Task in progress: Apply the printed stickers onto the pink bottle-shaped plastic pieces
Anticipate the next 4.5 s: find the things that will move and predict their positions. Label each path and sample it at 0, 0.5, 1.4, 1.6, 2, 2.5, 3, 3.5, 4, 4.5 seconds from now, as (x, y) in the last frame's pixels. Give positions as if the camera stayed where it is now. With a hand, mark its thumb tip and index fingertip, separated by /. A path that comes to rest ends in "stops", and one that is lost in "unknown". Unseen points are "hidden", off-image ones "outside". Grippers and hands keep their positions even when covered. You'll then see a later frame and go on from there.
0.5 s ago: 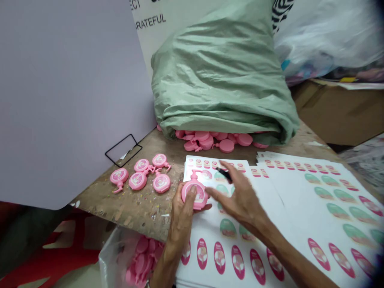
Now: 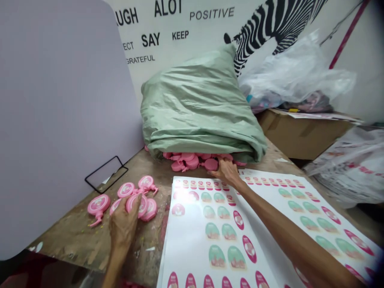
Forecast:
pink plastic bottle piece: (211, 165) (201, 202) (170, 221) (171, 221) (167, 222) (174, 220) (175, 219) (175, 220) (166, 222) (133, 189)
pink plastic bottle piece: hidden (228, 165) (228, 165) (228, 165) (228, 165) (228, 165) (228, 165) (228, 165) (228, 165) (217, 176)
round pink sticker: (178, 210) (178, 210) (178, 210) (178, 210) (183, 200) (173, 223) (173, 223) (173, 222) (167, 221) (151, 206)
small black blade tool: hidden hidden (192, 205) (191, 205) (193, 208) (198, 214) (198, 214) (197, 212) (213, 180) (210, 185)
left hand: (138, 197)/(136, 198) (185, 206)/(187, 198) (172, 208)/(174, 203) (172, 211)/(174, 205) (168, 208)/(171, 204) (158, 203)/(176, 202) (157, 203)/(174, 200) (163, 205)/(174, 201) (172, 212)/(168, 205) (148, 186)/(140, 181)
right hand: (210, 169)/(216, 159) (207, 197)/(209, 210) (189, 204)/(191, 208) (185, 206)/(189, 207) (190, 196)/(194, 198) (183, 215)/(180, 211) (183, 215)/(180, 211) (183, 214)/(182, 210) (202, 187)/(207, 173) unknown

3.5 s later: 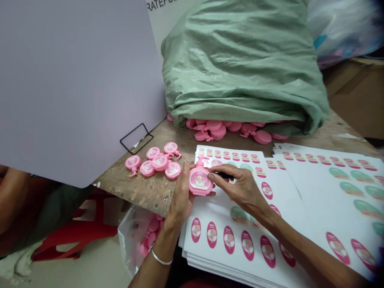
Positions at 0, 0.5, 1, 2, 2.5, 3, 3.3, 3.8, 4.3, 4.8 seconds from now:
pink plastic bottle piece: (200, 180) (189, 182) (157, 153) (155, 150) stops
pink plastic bottle piece: (262, 137) (262, 137) (248, 146) (210, 171) (210, 169) (208, 174) (207, 174) (218, 182) stops
round pink sticker: (200, 180) (192, 179) (176, 166) (155, 149) stops
round pink sticker: (220, 162) (220, 162) (220, 162) (220, 162) (225, 166) (219, 164) (227, 149) (220, 179) (220, 182) (220, 183)
small black blade tool: (224, 175) (244, 149) (240, 154) (233, 162) (239, 164) (233, 158) (237, 163) (248, 174) (245, 176) (244, 175)
left hand: (191, 165)/(200, 164) (199, 171)/(193, 167) (175, 148)/(167, 144) (218, 164)/(213, 162) (215, 162)/(212, 162) (213, 167)/(207, 165) (211, 165)/(206, 164) (205, 163)/(223, 172) (206, 162)/(225, 174) (206, 162)/(224, 170)
right hand: (210, 175)/(209, 172) (230, 155)/(237, 142) unknown

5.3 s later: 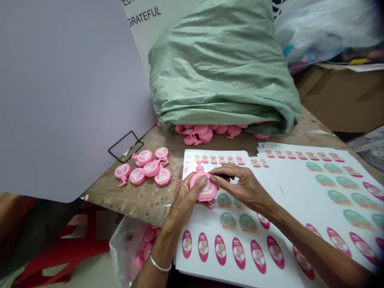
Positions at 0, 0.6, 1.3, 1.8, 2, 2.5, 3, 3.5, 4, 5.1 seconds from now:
pink plastic bottle piece: (203, 186) (208, 187) (132, 194) stops
pink plastic bottle piece: hidden (206, 134) (205, 134) (197, 174) (177, 182) (181, 180) (182, 180) (183, 180) (189, 182) (189, 181)
round pink sticker: hidden hidden (190, 168) (190, 168) (190, 168) (190, 168) (190, 168) (193, 157) (190, 180) (190, 180)
small black blade tool: (224, 177) (216, 170) (214, 174) (212, 177) (216, 173) (202, 166) (201, 167) (207, 170) (215, 175) (214, 174)
left hand: (206, 175)/(211, 176) (224, 198)/(215, 181) (158, 166)/(156, 163) unknown
right hand: (210, 178)/(207, 177) (202, 188)/(205, 164) (200, 137)/(208, 133) (201, 184)/(205, 166) (206, 177)/(208, 169) (201, 165)/(202, 168) (197, 168)/(201, 167) (198, 152)/(206, 159) (198, 175)/(194, 174) (198, 176)/(195, 172)

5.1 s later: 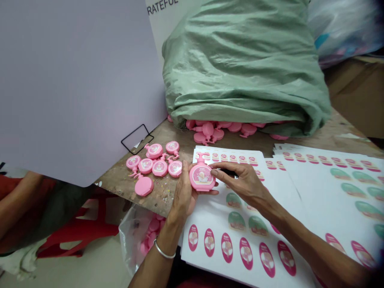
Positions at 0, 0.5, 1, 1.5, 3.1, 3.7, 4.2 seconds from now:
pink plastic bottle piece: (202, 177) (202, 176) (201, 177) (200, 177) (158, 181) (161, 176) (161, 176)
round pink sticker: (203, 176) (202, 176) (202, 177) (200, 176) (158, 180) (160, 174) (160, 174)
small black blade tool: (229, 172) (228, 172) (228, 172) (234, 157) outside (290, 210) (366, 212)
left hand: (187, 160)/(205, 161) (187, 160)/(204, 161) (186, 159)/(202, 160) (209, 172)/(206, 168) (157, 199)/(149, 185) (201, 146)/(198, 143) (211, 125)/(207, 126)
right hand: (212, 172)/(208, 169) (210, 172)/(208, 169) (210, 171)/(208, 169) (214, 167)/(222, 150) outside (290, 206)/(274, 203) (334, 202)/(312, 208)

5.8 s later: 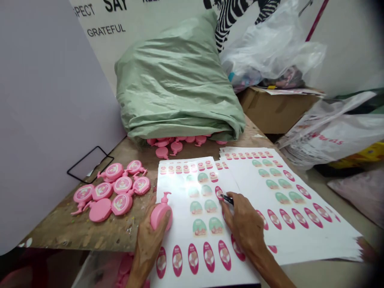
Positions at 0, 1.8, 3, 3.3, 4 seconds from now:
pink plastic bottle piece: (161, 217) hidden (165, 228) stops
round pink sticker: hidden (183, 220) (183, 220) (183, 220) (175, 222)
small black blade tool: (227, 199) (234, 209) (199, 216) stops
right hand: (224, 200)/(227, 197) (228, 210)/(225, 201) (195, 213)/(196, 219) (192, 213)/(194, 217) (184, 214)/(182, 212)

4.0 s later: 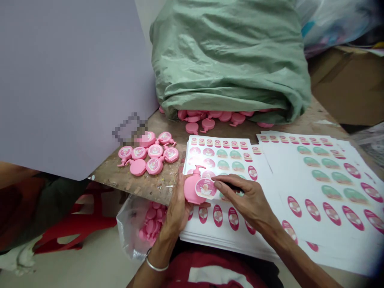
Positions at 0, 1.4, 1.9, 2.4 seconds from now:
small black blade tool: (233, 187) (222, 184) (222, 184) (227, 185)

